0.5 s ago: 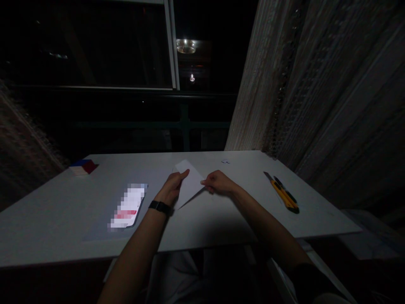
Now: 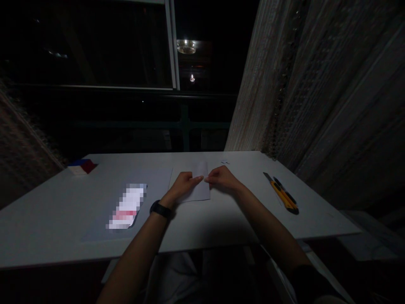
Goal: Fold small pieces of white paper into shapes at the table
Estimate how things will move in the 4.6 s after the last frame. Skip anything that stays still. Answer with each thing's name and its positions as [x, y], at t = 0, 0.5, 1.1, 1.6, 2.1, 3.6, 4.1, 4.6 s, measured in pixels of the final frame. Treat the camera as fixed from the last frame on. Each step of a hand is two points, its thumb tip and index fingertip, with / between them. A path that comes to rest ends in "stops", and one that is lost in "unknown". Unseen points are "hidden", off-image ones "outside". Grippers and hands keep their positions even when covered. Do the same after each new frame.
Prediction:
folded white paper sheet: [195, 184] [203, 177] [206, 178] [205, 183] [206, 183] [197, 186] [192, 183] [190, 182]
left hand: [203, 177]/[198, 184] [194, 180]/[204, 176] [202, 179]/[206, 177] [207, 182]/[207, 181] [209, 182]/[207, 184] [198, 171]/[197, 178] [193, 170]/[191, 176] [189, 169]/[187, 174]
right hand: [204, 180]/[208, 182] [211, 174]/[206, 174] [210, 173]/[208, 174] [208, 171]/[206, 173] [210, 167]/[211, 171] [203, 171]/[209, 181] stops

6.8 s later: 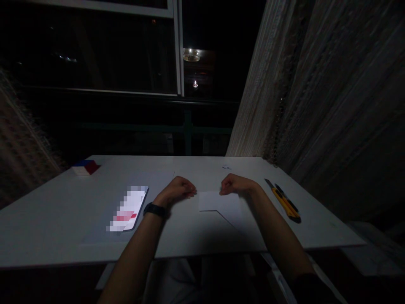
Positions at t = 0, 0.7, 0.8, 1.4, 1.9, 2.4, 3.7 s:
folded white paper sheet: [221, 206] [210, 204] [208, 204] [209, 201] [207, 209] [225, 200] [208, 204]
left hand: [199, 189]/[198, 192] [205, 190]/[201, 193] [202, 189]/[199, 191] [201, 187]/[198, 189] [204, 196]/[203, 200] [199, 189]/[199, 192] [201, 190]/[198, 196]
right hand: [221, 196]/[224, 195] [216, 192]/[214, 193] [219, 192]/[218, 193] [215, 187]/[214, 188] [209, 195]/[212, 196] [225, 184]/[226, 186] [218, 193]/[219, 196]

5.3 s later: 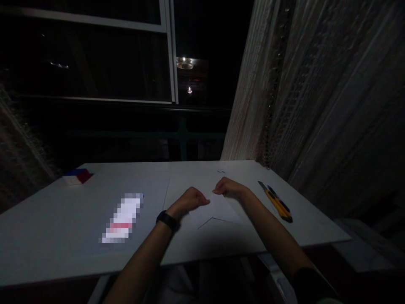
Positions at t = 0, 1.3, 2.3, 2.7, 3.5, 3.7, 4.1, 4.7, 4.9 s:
folded white paper sheet: [214, 211] [202, 216] [199, 212] [201, 205] [195, 210] stops
yellow utility knife: [277, 203] [271, 197] [239, 196] [229, 206] [225, 208] [225, 210] stops
left hand: [212, 202]/[204, 206] [193, 212]/[194, 206] [215, 209]/[209, 211] [201, 188]/[195, 195] [208, 209]/[213, 198] stops
right hand: [214, 194]/[219, 195] [269, 197]/[277, 200] [242, 200]/[244, 198] [231, 209]/[230, 206] [226, 211]/[222, 205] [226, 212]/[222, 206] stops

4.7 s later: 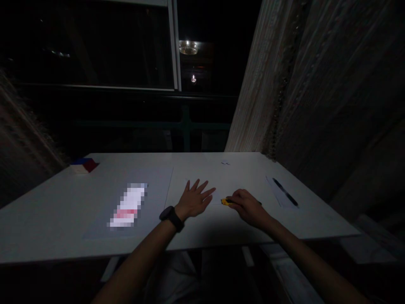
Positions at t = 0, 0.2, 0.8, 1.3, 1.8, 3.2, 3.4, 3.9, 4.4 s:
yellow utility knife: [231, 202] [231, 203] [235, 206] [233, 207] [231, 207] [227, 209] stops
right hand: [231, 205]/[226, 200] [231, 205]/[226, 200] [234, 208]/[230, 204] [231, 209]/[227, 205] [230, 210]/[226, 206] [224, 211]/[222, 200] [221, 210]/[220, 196] [221, 212]/[218, 202] [224, 213]/[216, 204]

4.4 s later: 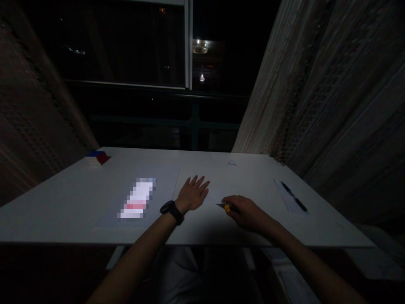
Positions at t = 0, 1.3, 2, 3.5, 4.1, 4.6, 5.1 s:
yellow utility knife: [233, 209] [234, 205] [233, 205] [224, 208] [221, 208] [217, 210] [216, 210]
right hand: [230, 212]/[222, 203] [233, 208]/[224, 197] [232, 208]/[229, 201] [228, 211]/[225, 206] [226, 211]/[223, 208] [222, 213]/[219, 208] [220, 213]/[217, 209]

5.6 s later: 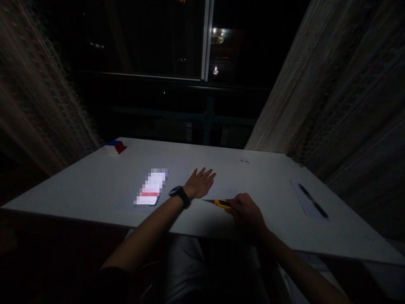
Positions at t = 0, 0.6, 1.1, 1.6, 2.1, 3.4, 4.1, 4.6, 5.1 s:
yellow utility knife: [226, 204] [234, 203] [247, 182] [242, 183] [250, 179] [250, 179] [275, 174] [332, 172] [311, 179]
small white paper strip: hidden hidden [228, 191] [228, 191] [229, 188] [236, 172] [255, 153] [307, 195] [291, 189]
right hand: [230, 208]/[227, 203] [240, 206]/[236, 200] [248, 186]/[248, 184] [243, 184]/[243, 180] [235, 190]/[234, 180] [290, 182]/[294, 183] [272, 196]/[273, 197] [323, 190]/[326, 195] [305, 194]/[309, 200]

